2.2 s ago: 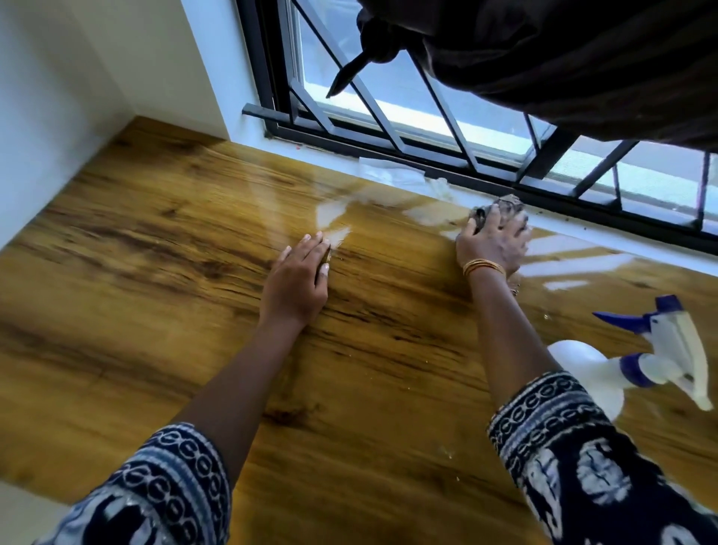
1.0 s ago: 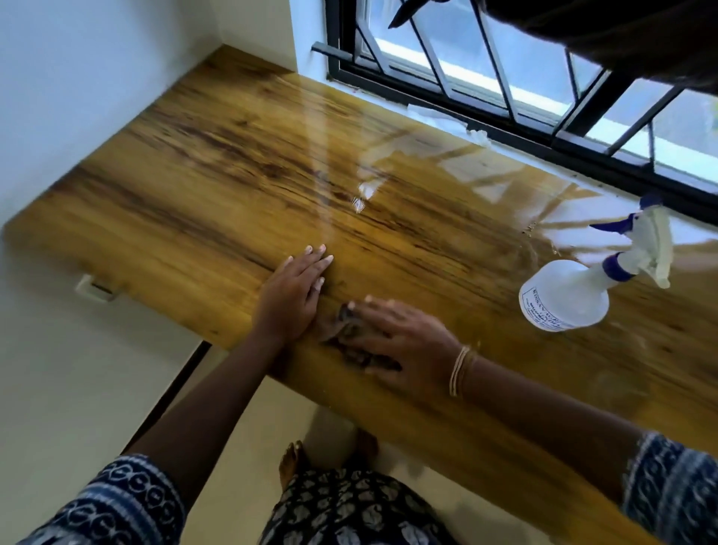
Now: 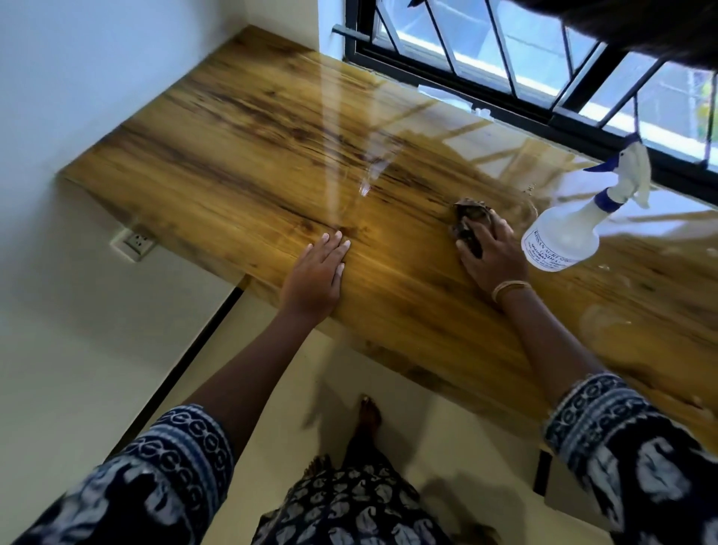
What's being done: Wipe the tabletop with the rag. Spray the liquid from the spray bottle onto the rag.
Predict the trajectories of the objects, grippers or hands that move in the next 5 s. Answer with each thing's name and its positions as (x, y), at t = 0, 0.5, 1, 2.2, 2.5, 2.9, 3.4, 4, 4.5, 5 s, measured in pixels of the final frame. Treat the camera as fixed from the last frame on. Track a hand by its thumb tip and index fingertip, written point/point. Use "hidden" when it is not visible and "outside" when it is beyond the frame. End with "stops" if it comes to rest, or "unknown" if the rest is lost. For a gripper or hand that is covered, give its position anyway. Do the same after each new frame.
dark striped rag: (471, 225) (426, 303) (498, 290) (702, 224) (683, 208) (682, 200) (686, 194) (676, 192) (631, 170) (520, 137)
white spray bottle with blue trigger: (581, 221) (581, 221) (581, 221) (578, 231) (569, 238) (552, 225) (543, 225) (534, 227) (514, 197) (405, 118)
left hand: (338, 265)/(342, 244) (364, 283)/(361, 254) (397, 280)/(397, 268) (622, 208)/(635, 185) (639, 219)/(651, 223) (625, 214)/(620, 209) (613, 212)/(617, 212) (604, 211)/(603, 213) (568, 163)/(572, 168) (426, 79)/(440, 68)
right hand: (461, 242)/(471, 221) (438, 324)/(433, 291) (489, 293)/(495, 278) outside/(700, 176) (717, 192)/(678, 183) (715, 182)/(673, 170) outside/(675, 165) (705, 169)/(656, 162) (649, 147)/(615, 138) (529, 118)/(507, 113)

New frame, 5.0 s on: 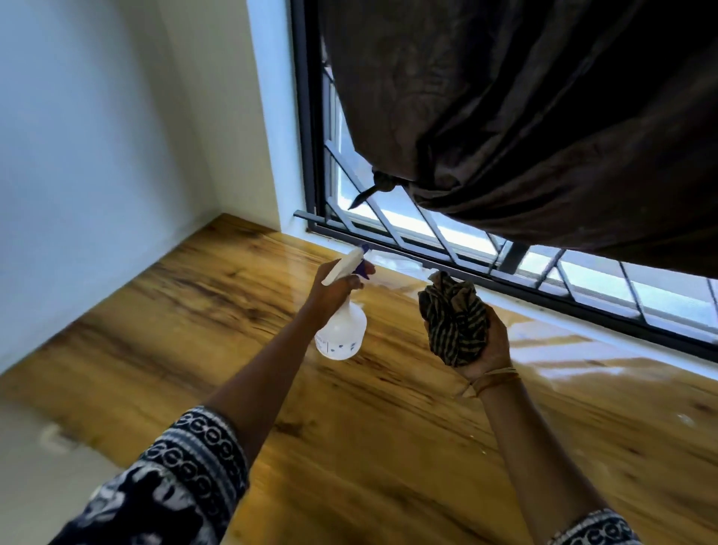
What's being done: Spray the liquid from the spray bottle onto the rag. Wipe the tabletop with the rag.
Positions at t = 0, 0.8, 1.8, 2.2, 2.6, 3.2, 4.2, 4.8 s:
dark striped rag: (454, 319) (446, 336) (505, 318) (441, 408) (439, 320) (384, 279) (396, 410) (369, 419)
white spray bottle with blue trigger: (342, 311) (318, 312) (308, 314) stops
left hand: (355, 284)/(368, 272) (331, 306)/(314, 291) (387, 361)/(379, 336) (385, 361)/(380, 335) (384, 360)/(379, 335) (385, 359)/(380, 335) (345, 400)/(352, 378) (331, 431)/(339, 411)
right hand: (457, 305)/(440, 295) (448, 312)/(427, 302) (498, 334)/(497, 315) (456, 429)/(436, 409) (440, 338)/(433, 322) (382, 296)/(376, 282) (415, 425)/(391, 410) (391, 420)/(356, 404)

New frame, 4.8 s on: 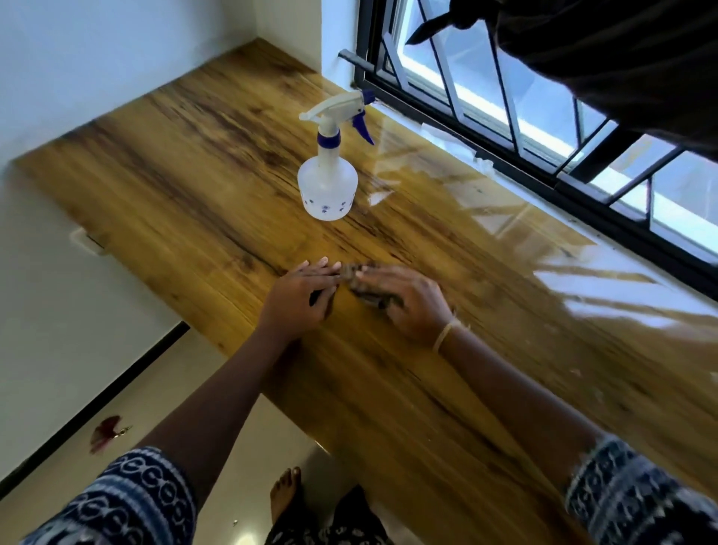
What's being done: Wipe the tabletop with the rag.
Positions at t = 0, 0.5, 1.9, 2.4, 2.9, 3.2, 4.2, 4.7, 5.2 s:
dark striped rag: (370, 288) (464, 243) (435, 305) (298, 392) (377, 389) (275, 424) (289, 427) (474, 428) (384, 440)
left hand: (329, 289)/(341, 274) (327, 293)/(339, 276) (249, 309)/(268, 277) (222, 333)/(237, 297) (229, 356)/(243, 315) (230, 354)/(240, 314) (222, 356)/(239, 315) (301, 376)/(318, 347) (387, 330)/(406, 310)
right hand: (392, 295)/(360, 269) (466, 261)/(449, 228) (438, 323)/(433, 284) (327, 396)/(290, 377) (383, 426)/(371, 384) (311, 437)/(279, 413) (323, 442)/(296, 424) (521, 423)/(500, 405) (356, 464)/(357, 413)

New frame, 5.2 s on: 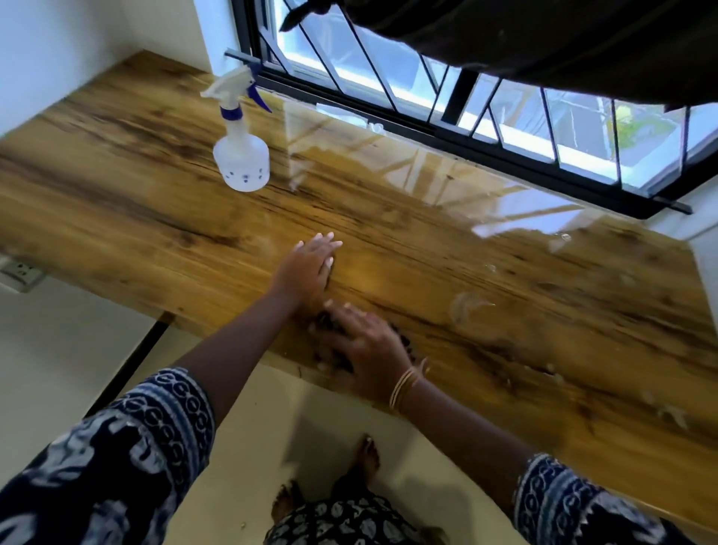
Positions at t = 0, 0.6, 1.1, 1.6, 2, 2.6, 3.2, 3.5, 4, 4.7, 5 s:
dark striped rag: (342, 337) (326, 341) (392, 336) (383, 357) (403, 356) (439, 289) (498, 180) (454, 222) (446, 187) (455, 281) (550, 190)
left hand: (325, 262)/(337, 244) (272, 292)/(279, 267) (276, 314)/(273, 281) (278, 314)/(274, 281) (312, 314)/(312, 291) (412, 255)/(410, 239) (432, 219)/(432, 197) stops
right hand: (325, 362)/(315, 325) (316, 349)/(312, 304) (379, 359)/(377, 317) (385, 364)/(386, 322) (404, 348)/(398, 311) (446, 296)/(439, 267) (501, 183)/(513, 161) (459, 227)/(449, 203) (449, 210)/(438, 189) (468, 299)/(446, 278) (547, 198)/(548, 181)

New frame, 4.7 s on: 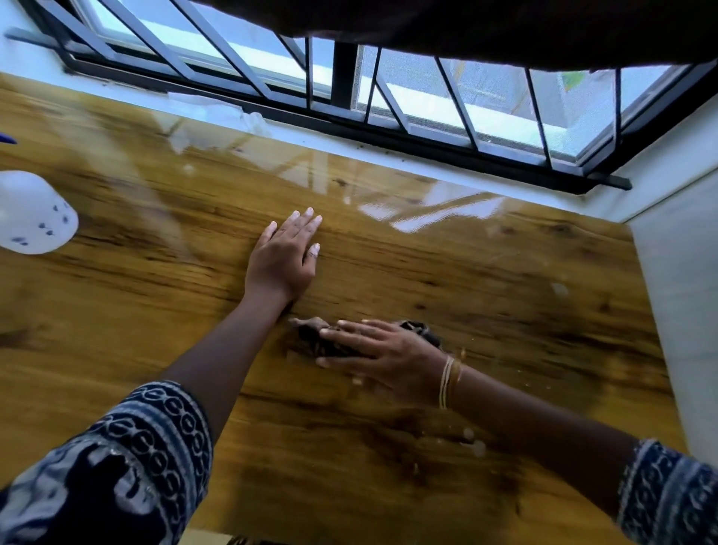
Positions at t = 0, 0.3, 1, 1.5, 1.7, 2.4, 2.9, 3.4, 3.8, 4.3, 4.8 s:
dark striped rag: (342, 339) (465, 184) (369, 291) (232, 511) (358, 359) (392, 409) (340, 439) (539, 355) (519, 278) (439, 213) (620, 233)
left hand: (310, 246)/(314, 213) (310, 246)/(314, 214) (291, 312)/(302, 279) (169, 443)/(188, 393) (157, 473)/(175, 413) (181, 482)/(174, 425) (313, 445)/(308, 395) (358, 344)/(353, 304) (390, 279)/(384, 246) (402, 231)/(403, 202) (401, 225)/(405, 196)
right hand: (362, 358)/(329, 340) (461, 195)/(463, 172) (399, 305)/(392, 269) outside/(219, 506) (375, 396)/(376, 351) (422, 438)/(426, 391) (355, 472)/(353, 421) (480, 350)/(522, 334) (534, 304)/(554, 282) (432, 238)/(432, 211) (606, 245)/(623, 231)

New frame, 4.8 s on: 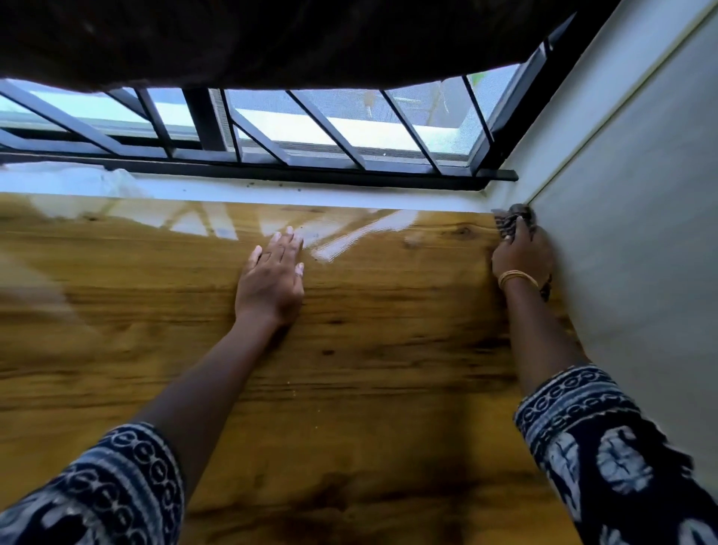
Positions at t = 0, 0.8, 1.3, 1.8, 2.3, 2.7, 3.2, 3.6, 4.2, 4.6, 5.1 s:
dark striped rag: (516, 225) (431, 219) (282, 274) (255, 495) outside outside outside outside (391, 407) (419, 336) (440, 305)
left hand: (295, 265)/(294, 233) (295, 266)/(294, 233) (235, 327)/(236, 293) (198, 512)/(202, 455) outside outside outside outside (370, 369)/(379, 342) (365, 333)/(361, 298) (375, 322)/(374, 286)
right hand: (506, 239)/(519, 221) (399, 218)/(415, 197) (300, 289)/(266, 258) (287, 516)/(230, 491) outside outside outside outside (397, 383)/(424, 335) (419, 320)/(418, 289) (443, 286)/(432, 258)

